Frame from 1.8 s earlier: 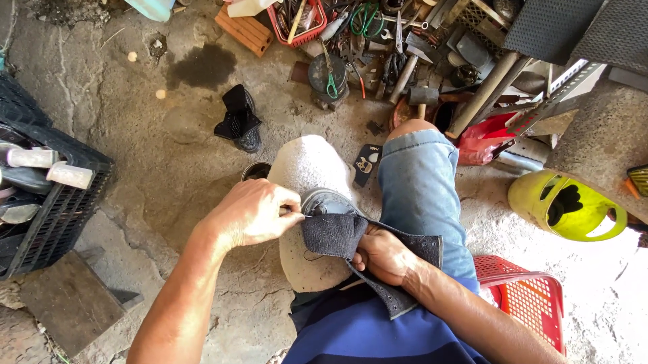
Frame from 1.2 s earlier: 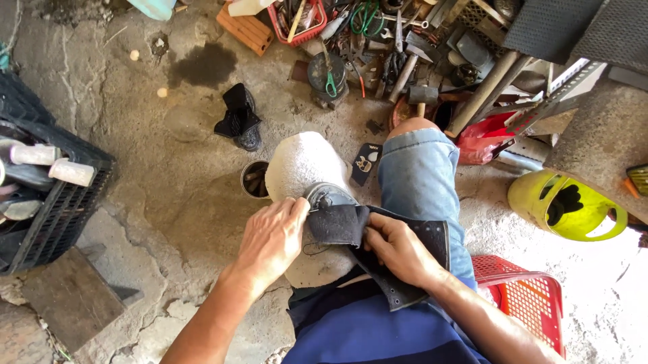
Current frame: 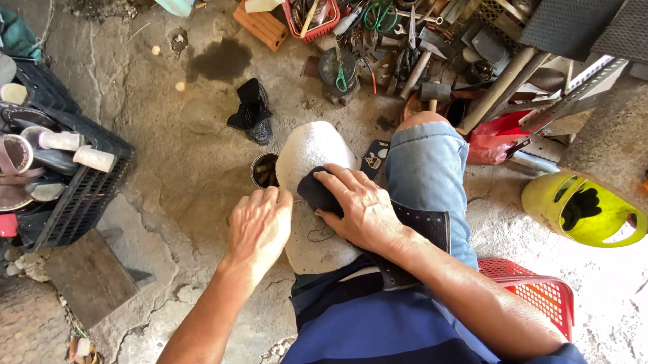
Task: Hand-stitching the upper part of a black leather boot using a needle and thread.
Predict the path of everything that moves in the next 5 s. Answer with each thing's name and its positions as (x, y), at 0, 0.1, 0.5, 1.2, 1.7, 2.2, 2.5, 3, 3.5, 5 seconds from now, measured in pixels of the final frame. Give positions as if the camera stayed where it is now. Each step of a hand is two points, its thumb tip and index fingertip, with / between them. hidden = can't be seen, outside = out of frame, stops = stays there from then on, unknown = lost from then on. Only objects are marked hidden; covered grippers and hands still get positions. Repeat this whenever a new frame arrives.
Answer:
black leather boot: (364, 217) (364, 217) (366, 215) (371, 215) (375, 218) (381, 222) (378, 221) (370, 215) (380, 218) (380, 223)
stitching awl needle: hidden hidden hidden hidden (260, 241) (287, 220) (295, 208) hidden hidden hidden
left hand: (288, 204)/(285, 200) (292, 207)/(290, 202) (310, 204)/(292, 207) (287, 226)/(282, 232) (285, 232)/(290, 236) (306, 214)/(305, 208) (313, 202)/(307, 184) (329, 220)/(323, 243) (322, 219)/(317, 232) (270, 209)/(260, 189)
right hand: (322, 214)/(318, 174) (322, 214)/(318, 174) (325, 209)/(319, 171) (369, 242)/(388, 177) (382, 227)/(397, 223) (497, 228)/(513, 232) (409, 237)/(418, 203) (344, 203)/(351, 154) (414, 215)/(413, 198) (523, 257)/(527, 281)

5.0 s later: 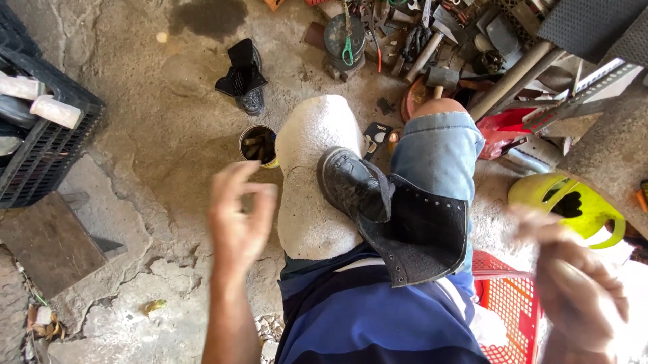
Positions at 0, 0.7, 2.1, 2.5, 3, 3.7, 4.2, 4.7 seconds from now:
black leather boot: (390, 212) (385, 208) (387, 196) (385, 185) (390, 177) (392, 175) (376, 211) (366, 231)
stitching awl needle: hidden (317, 206) (298, 200) (354, 163) (365, 149) (371, 139) hidden hidden
left hand: (270, 187)/(259, 164) (328, 188)/(331, 179) (309, 200)/(302, 175) (332, 194)/(346, 163) (335, 179)/(361, 146) (352, 168)/(371, 143) (285, 219)/(313, 196) (285, 223)/(307, 200)
right hand: (545, 261)/(545, 285) (407, 245)/(397, 235) (404, 174)/(390, 175) (392, 178)/(378, 178) (396, 179)/(379, 177) (389, 177)/(374, 174) (402, 251)/(395, 221) (480, 226)/(478, 220)

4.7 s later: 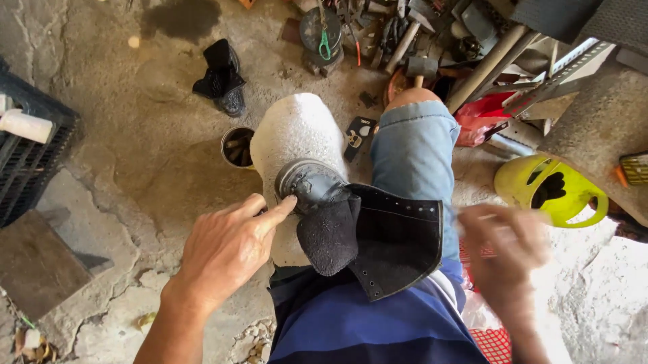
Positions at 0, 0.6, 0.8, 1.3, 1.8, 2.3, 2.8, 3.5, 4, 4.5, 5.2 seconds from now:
black leather boot: (354, 227) (354, 227) (353, 220) (341, 215) (345, 214) (349, 215) (365, 211) (368, 190) (374, 176) (381, 188) (387, 185)
stitching awl needle: hidden (289, 198) (295, 201) (271, 200) (281, 194) (287, 196) (305, 186) (287, 180) (274, 176) (341, 161) (352, 154)
left hand: (270, 222)/(292, 196) (270, 224)/(283, 210) (274, 225)/(292, 195) (266, 208)/(272, 199) (274, 195)/(259, 208) (283, 198)/(272, 202) (293, 195)/(303, 178) (304, 175)/(263, 179) (284, 172)/(283, 172) (349, 155)/(352, 143) (347, 140)/(347, 142)
right hand: (467, 212)/(465, 206) (379, 259)/(369, 260) (363, 229)/(363, 235) (335, 214)/(341, 219) (333, 213)/(343, 224) (337, 213)/(345, 222) (357, 209)/(362, 213) (362, 188)/(362, 184) (371, 185)/(361, 166) (379, 201)/(368, 179) (379, 195)/(364, 172)

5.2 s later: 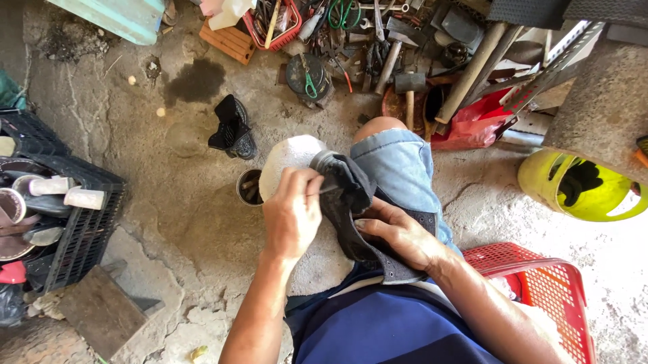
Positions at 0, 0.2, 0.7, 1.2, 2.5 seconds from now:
stitching awl needle: (324, 191) (285, 209) (336, 195) (304, 180) (307, 198)
left hand: (318, 179)/(318, 181) (302, 190)/(303, 186) (333, 180)/(330, 177) (290, 179)/(294, 179) (304, 206)/(308, 207)
right hand: (358, 225)/(344, 203) (360, 226)/(345, 212) (364, 203)/(364, 211) (373, 198)/(363, 214) (361, 215)/(395, 178)

